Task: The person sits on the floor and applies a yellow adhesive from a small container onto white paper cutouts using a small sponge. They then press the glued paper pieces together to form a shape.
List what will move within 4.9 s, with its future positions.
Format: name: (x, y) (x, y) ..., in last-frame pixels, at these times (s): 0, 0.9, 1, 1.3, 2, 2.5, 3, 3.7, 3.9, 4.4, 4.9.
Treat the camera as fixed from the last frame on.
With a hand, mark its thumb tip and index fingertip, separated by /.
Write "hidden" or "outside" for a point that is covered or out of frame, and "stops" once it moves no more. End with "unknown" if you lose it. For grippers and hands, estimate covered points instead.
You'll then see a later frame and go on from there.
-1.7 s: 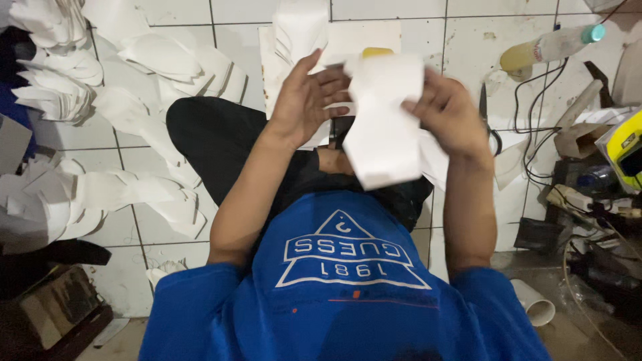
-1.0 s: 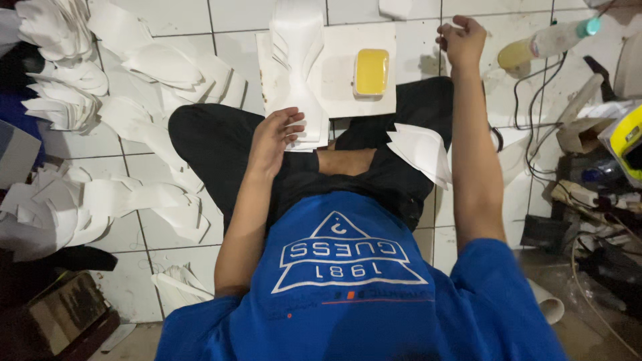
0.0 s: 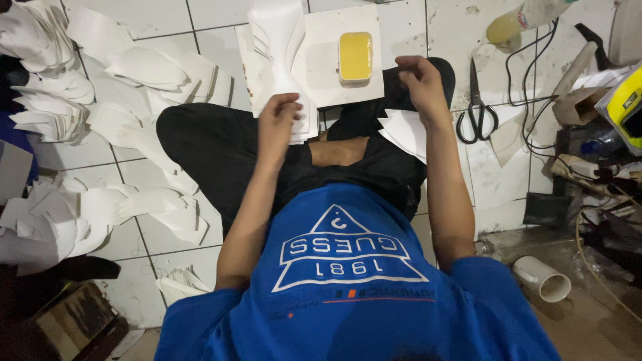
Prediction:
beige sponge sheet applicator: (508, 138) (508, 138) (508, 138) (508, 138) (499, 156) (515, 180) (439, 114) (432, 78) (423, 51) (549, 55) (533, 76)
black scissors: (475, 104) (475, 104) (475, 104) (475, 104) (475, 104) (475, 104) (475, 104) (476, 108) (501, 117) (440, 166) (455, 153)
left hand: (294, 105)/(300, 98) (332, 113)/(330, 110) (332, 113)/(330, 110) (334, 110)/(331, 107) (297, 120)/(308, 106) (294, 118)/(304, 106) (412, 94)/(426, 78) (371, 86)/(399, 81) (393, 81)/(397, 52) (468, 59)/(492, 11) (462, 100)/(497, 59)
right hand: (403, 74)/(398, 61) (390, 64)/(384, 55) (389, 64)/(381, 52) (394, 65)/(380, 52) (504, 145)/(520, 157) (537, 169)/(552, 175) (470, 129)/(455, 121) (469, 132)/(486, 128) (477, 132)/(491, 133) (435, 191)/(417, 166) (457, 191)/(424, 155)

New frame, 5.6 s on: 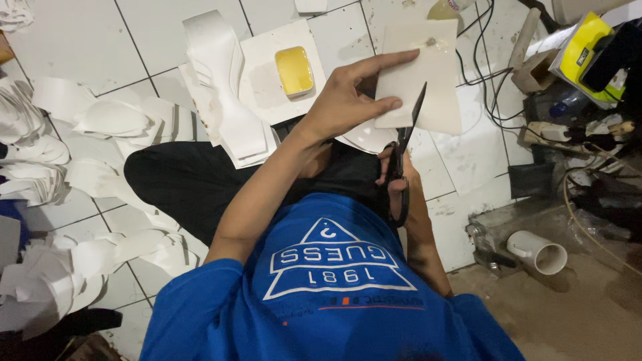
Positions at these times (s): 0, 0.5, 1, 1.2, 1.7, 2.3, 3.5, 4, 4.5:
beige sponge sheet applicator: (417, 77) (416, 68) (419, 102) (428, 113) (427, 99) (318, 106) (283, 135) (266, 137) (280, 134)
black scissors: (402, 148) (404, 150) (415, 150) (428, 150) (459, 130) (393, 149) stops
left hand: (398, 103)/(411, 55) (406, 98)/(414, 48) (409, 127)/(423, 84) (421, 133)/(442, 90) (428, 100)/(443, 69) (317, 96)/(325, 86) (252, 130)/(276, 124) (259, 138)/(267, 127) (271, 146)/(281, 135)
right hand: (408, 187)/(379, 158) (397, 186)/(390, 183) (412, 173)/(397, 170) (396, 160)/(408, 176) (446, 134)/(444, 150) (383, 137)/(411, 102) (288, 153)/(287, 153) (284, 176)/(275, 167) (275, 158)/(272, 154)

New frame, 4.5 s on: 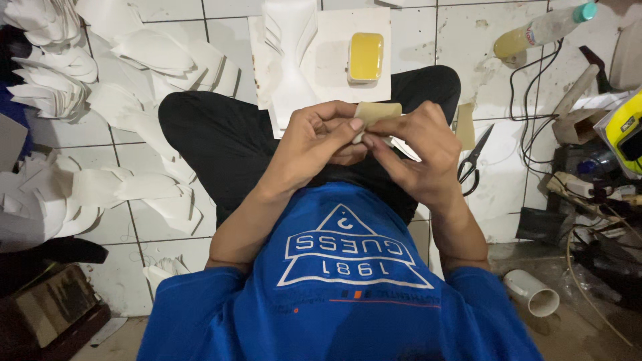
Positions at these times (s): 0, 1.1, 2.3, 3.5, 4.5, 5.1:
beige sponge sheet applicator: (377, 115) (373, 112) (359, 114) (368, 119) (371, 149) (380, 168)
left hand: (363, 125)/(370, 116) (362, 136)/(365, 120) (343, 118)/(348, 103) (353, 120)/(349, 109) (363, 146)/(362, 139) (371, 158)/(369, 158)
right hand: (366, 138)/(365, 133) (362, 129)/(369, 127) (357, 123)/(378, 94) (361, 124)/(375, 98) (370, 145)/(369, 142) (368, 166)/(372, 151)

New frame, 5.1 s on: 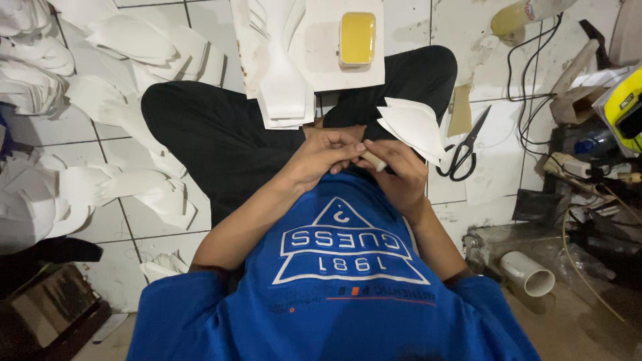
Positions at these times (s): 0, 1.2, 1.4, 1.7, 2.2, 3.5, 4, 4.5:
beige sponge sheet applicator: (373, 159) (382, 36) (379, 38) (369, 36) (360, 36) (362, 61) (411, 27) (372, 69)
hourglass-shaped white paper cutout: (280, 48) (280, 48) (280, 48) (280, 40) (233, 50) (247, 49) (257, 53) (241, 51)
left hand: (364, 149)/(361, 149) (282, 42)/(263, 26) (281, 27)/(258, 17) (278, 30)/(256, 19) (230, 32)/(215, 45) (271, 66)/(261, 50) (276, 73)/(272, 64) (264, 63)/(263, 61)
right hand: (360, 158)/(364, 142) (377, 36)/(377, 30) (375, 39)/(374, 29) (364, 37)/(365, 28) (363, 32)/(365, 33) (360, 59)/(364, 55) (405, 20)/(401, 15) (361, 71)/(369, 66)

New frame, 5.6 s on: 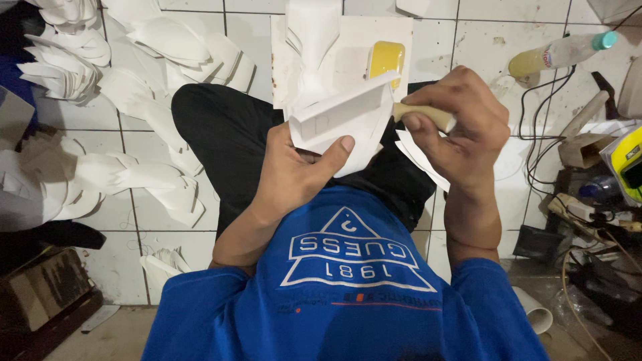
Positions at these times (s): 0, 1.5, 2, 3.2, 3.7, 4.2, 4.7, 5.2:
beige sponge sheet applicator: (423, 116) (416, 68) (389, 67) (439, 102) (390, 113) (372, 138) (405, 132) (379, 125)
hourglass-shaped white paper cutout: (343, 122) (312, 79) (303, 84) (332, 79) (340, 87) (338, 89) (341, 128) (343, 140)
left hand: (349, 139)/(348, 121) (308, 79)/(308, 92) (311, 112)/(296, 101) (335, 121)/(321, 119) (348, 134)/(335, 132) (345, 125)/(328, 130) (334, 110)/(334, 101) (343, 132)/(345, 109)
right hand: (407, 114)/(411, 101) (406, 68)/(409, 63) (390, 70)/(387, 63) (416, 96)/(428, 88) (380, 107)/(381, 100) (365, 133)/(360, 122) (387, 127)/(391, 119) (371, 121)/(367, 113)

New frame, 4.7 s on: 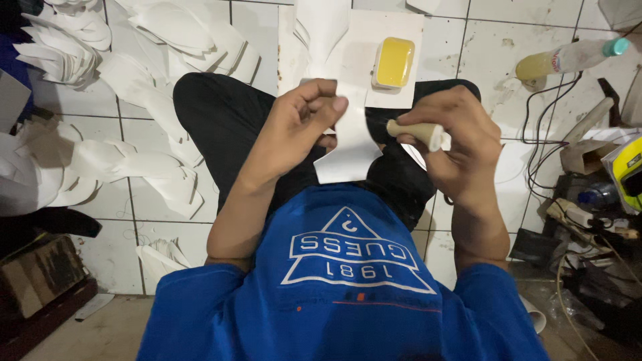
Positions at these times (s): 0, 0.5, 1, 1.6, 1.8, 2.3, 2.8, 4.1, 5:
beige sponge sheet applicator: (417, 132) (391, 125) (384, 140) (422, 62) (401, 66) (403, 66) (420, 78) (403, 57) (404, 93)
hourglass-shaped white paper cutout: (351, 125) (352, 138) (347, 141) (324, 117) (315, 116) (320, 117) (331, 127) (325, 121) (326, 117)
left hand: (345, 107)/(344, 98) (353, 129)/(356, 106) (349, 121)/(353, 94) (315, 92)/(316, 68) (314, 105)/(308, 69) (322, 105)/(320, 78) (336, 120)/(336, 79) (334, 127)/(329, 79) (337, 121)/(335, 75)
right hand: (400, 127)/(404, 118) (384, 120)/(379, 112) (375, 140)/(370, 127) (412, 68)/(413, 61) (408, 68)/(397, 65) (409, 66)/(401, 62) (410, 78)/(411, 72) (409, 60)/(404, 55) (406, 98)/(410, 93)

